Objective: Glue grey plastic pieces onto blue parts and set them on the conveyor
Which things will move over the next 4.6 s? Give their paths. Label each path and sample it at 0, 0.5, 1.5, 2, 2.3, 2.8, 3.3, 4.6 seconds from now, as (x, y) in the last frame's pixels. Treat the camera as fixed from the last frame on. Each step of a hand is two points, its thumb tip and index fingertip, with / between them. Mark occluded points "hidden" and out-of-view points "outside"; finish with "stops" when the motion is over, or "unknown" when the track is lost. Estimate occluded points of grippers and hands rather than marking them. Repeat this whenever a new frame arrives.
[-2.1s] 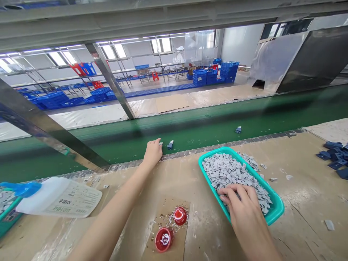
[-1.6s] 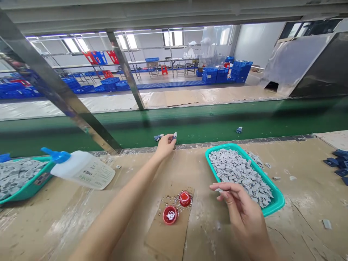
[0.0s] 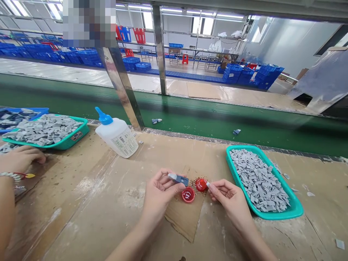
blue part with grey tip: (179, 178) (193, 191) (168, 154) (191, 122) (182, 124) stops
blue part with grey tip: (237, 132) (237, 132) (237, 132) (237, 132) (229, 120) (238, 146) (174, 200) (216, 208)
small grey plastic piece: (208, 184) (203, 195) hidden hidden hidden hidden hidden hidden
small grey plastic piece: hidden hidden hidden (253, 181) (220, 187) (208, 184) (208, 183) (213, 211)
left hand: (185, 184)/(174, 177) (200, 200)/(190, 191) (180, 159)/(176, 146) (192, 124)/(194, 119) (207, 127)/(207, 122) (195, 152)/(197, 145) (176, 206)/(165, 190) (219, 216)/(208, 201)
right hand: (210, 186)/(210, 189) (205, 196)/(205, 199) (260, 181)/(262, 182) (259, 180)/(256, 181) (218, 188)/(217, 188) (210, 184)/(208, 187) (210, 184)/(210, 188) (215, 212)/(212, 202)

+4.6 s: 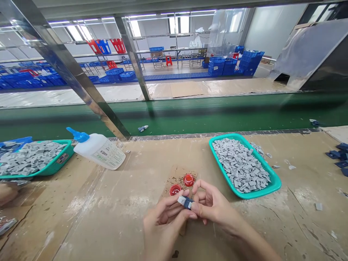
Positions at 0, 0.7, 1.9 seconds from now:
blue part with grey tip: (185, 202) (178, 116) hidden
left hand: (194, 209)/(185, 196) (164, 126)/(165, 119) (151, 126)/(152, 122)
right hand: (189, 205)/(192, 197) (234, 171)/(234, 170) (240, 166)/(240, 162)

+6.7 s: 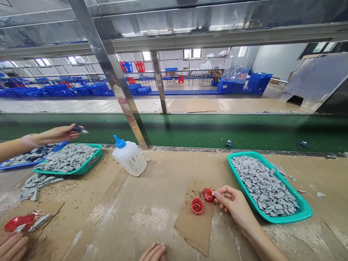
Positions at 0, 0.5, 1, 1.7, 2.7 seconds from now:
blue part with grey tip: (229, 144) (229, 144) (229, 144) (208, 137) (214, 192)
small grey plastic piece: (214, 193) (213, 194) (222, 196) (222, 187) (228, 198)
right hand: (214, 191)/(215, 197) (214, 192)/(216, 199) (223, 192)/(223, 199) (221, 186)/(221, 190) (231, 197)/(230, 201)

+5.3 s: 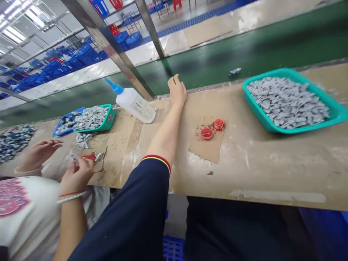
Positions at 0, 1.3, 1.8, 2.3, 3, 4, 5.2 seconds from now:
blue part with grey tip: (235, 72) (235, 72) (235, 72) (190, 67) (186, 62) (171, 100) (199, 117)
left hand: (182, 85)/(180, 77) (185, 81)/(183, 75) (184, 82)/(184, 74) (187, 81)/(185, 75) (188, 78)/(186, 76) (186, 112)/(182, 108) (207, 128)/(205, 120)

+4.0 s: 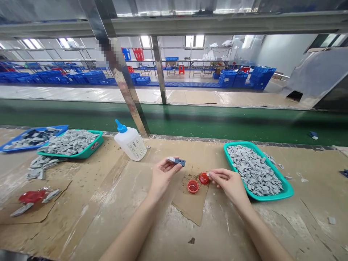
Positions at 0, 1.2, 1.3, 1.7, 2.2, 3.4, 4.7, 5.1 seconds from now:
blue part with grey tip: (177, 161) (195, 176) (195, 177) (197, 181) (199, 166) hidden (166, 130) (166, 130)
small grey plastic piece: (209, 175) (205, 178) (202, 180) hidden hidden hidden hidden hidden
left hand: (182, 165)/(179, 158) (199, 184)/(197, 176) (199, 185)/(198, 177) (200, 187)/(203, 179) (194, 171)/(186, 153) (180, 131)/(178, 121) (177, 134)/(180, 121) (177, 134)/(180, 122)
right hand: (210, 173)/(210, 175) (206, 176)/(208, 182) (205, 177)/(206, 183) (202, 179)/(207, 181) (231, 164)/(229, 162) (237, 163)/(235, 163) (209, 173)/(210, 177) (210, 172)/(211, 177)

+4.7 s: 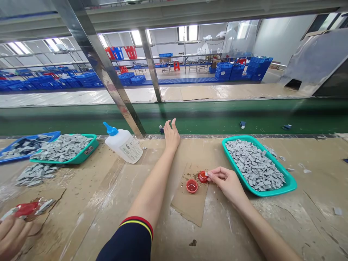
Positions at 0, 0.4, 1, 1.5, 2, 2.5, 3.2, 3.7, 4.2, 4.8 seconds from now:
blue part with grey tip: (243, 125) (243, 125) (243, 125) (243, 125) (243, 125) (241, 107) (271, 159) (281, 167) (267, 132) (201, 114)
small grey plastic piece: (207, 174) (208, 173) (209, 174) (209, 174) (212, 168) (215, 165) (225, 163) hidden hidden hidden
left hand: (173, 132)/(175, 119) (173, 132)/(175, 119) (174, 132)/(177, 126) (173, 131)/(177, 126) (191, 123)/(200, 118) (209, 120)/(207, 120) (221, 166)/(216, 157) (228, 172)/(222, 163) (200, 138)/(201, 136) (184, 126)/(184, 115)
right hand: (207, 172)/(209, 176) (209, 171)/(210, 175) (210, 172)/(211, 176) (210, 171)/(210, 175) (214, 165)/(214, 169) (215, 163)/(216, 167) (231, 162)/(225, 165) (232, 164)/(228, 165) (252, 162)/(250, 161) (249, 160)/(244, 159)

